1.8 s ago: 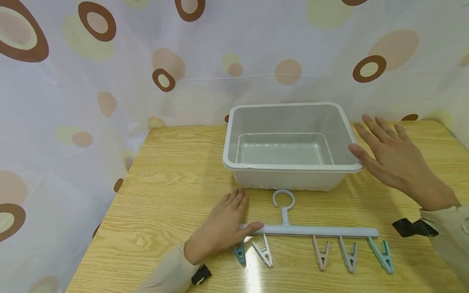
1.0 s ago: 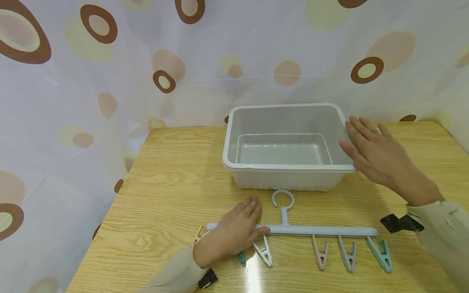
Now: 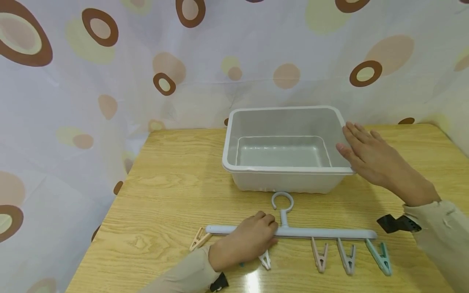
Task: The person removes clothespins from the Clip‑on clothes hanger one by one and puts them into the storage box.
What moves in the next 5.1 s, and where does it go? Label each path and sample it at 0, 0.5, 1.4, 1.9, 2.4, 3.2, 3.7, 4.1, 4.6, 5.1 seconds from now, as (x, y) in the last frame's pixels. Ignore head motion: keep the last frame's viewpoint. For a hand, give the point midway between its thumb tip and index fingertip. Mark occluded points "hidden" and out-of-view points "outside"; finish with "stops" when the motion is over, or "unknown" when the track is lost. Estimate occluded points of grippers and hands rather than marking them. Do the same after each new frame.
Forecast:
pale blue clip-on clothes hanger: (289, 232) (289, 238) (288, 231) (283, 223) (286, 228) (278, 204) (262, 174) (255, 156) (247, 148) (234, 146)
mint green clothespin: (382, 260) (385, 265) (376, 263) (370, 249) (384, 255) (382, 220) (368, 174) (360, 149) (348, 136) (354, 128)
gray clothespin: (348, 259) (350, 264) (343, 257) (339, 246) (349, 251) (347, 220) (332, 182) (325, 159) (314, 146) (294, 143)
pink clothespin: (320, 257) (322, 263) (314, 253) (310, 243) (316, 249) (312, 221) (299, 187) (293, 166) (284, 156) (268, 152)
left hand: (280, 231) (280, 233) (276, 229) (271, 221) (275, 224) (266, 200) (253, 174) (248, 159) (240, 152) (230, 149)

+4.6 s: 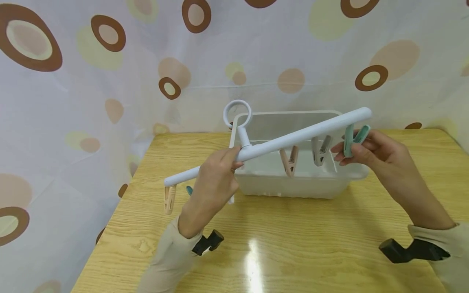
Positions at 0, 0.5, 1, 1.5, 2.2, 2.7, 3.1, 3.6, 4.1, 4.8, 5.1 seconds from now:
pale blue clip-on clothes hanger: (251, 152) (239, 150) (238, 153) (238, 155) (238, 151) (230, 148) (225, 147) stops
mint green clothespin: (354, 142) (359, 133) (354, 134) (348, 134) (351, 137) (352, 139) (352, 135) (344, 126) (334, 122) (333, 123) (327, 123)
gray clothespin: (320, 151) (301, 149) (299, 153) (299, 155) (298, 153) (292, 145) (285, 143) stops
pink clothespin: (289, 161) (273, 158) (272, 162) (273, 164) (271, 161) (265, 155) (259, 153) stops
left hand: (245, 156) (235, 153) (232, 159) (232, 164) (231, 154) (223, 152) (220, 151) stops
right hand: (349, 145) (347, 134) (344, 137) (341, 136) (346, 140) (349, 144) (346, 140) (339, 131) (331, 126) stops

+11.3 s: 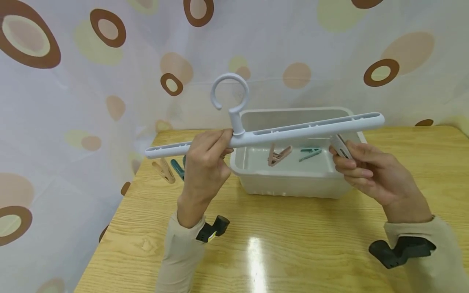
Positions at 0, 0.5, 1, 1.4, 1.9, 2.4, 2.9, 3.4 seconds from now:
pale blue clip-on clothes hanger: (245, 139) (239, 137) (236, 136) (233, 133) (233, 134) stops
gray clothespin: (341, 147) (341, 145) (338, 142) (334, 134) (325, 128) (325, 129) (315, 121) (306, 113)
pink clothespin: (277, 155) (272, 151) (267, 150) (265, 147) (265, 148) (266, 152) stops
left hand: (237, 138) (232, 135) (229, 136) (226, 134) (227, 135) (227, 139) stops
right hand: (343, 147) (344, 149) (340, 147) (331, 137) (325, 130) (321, 132) (313, 126) (307, 120)

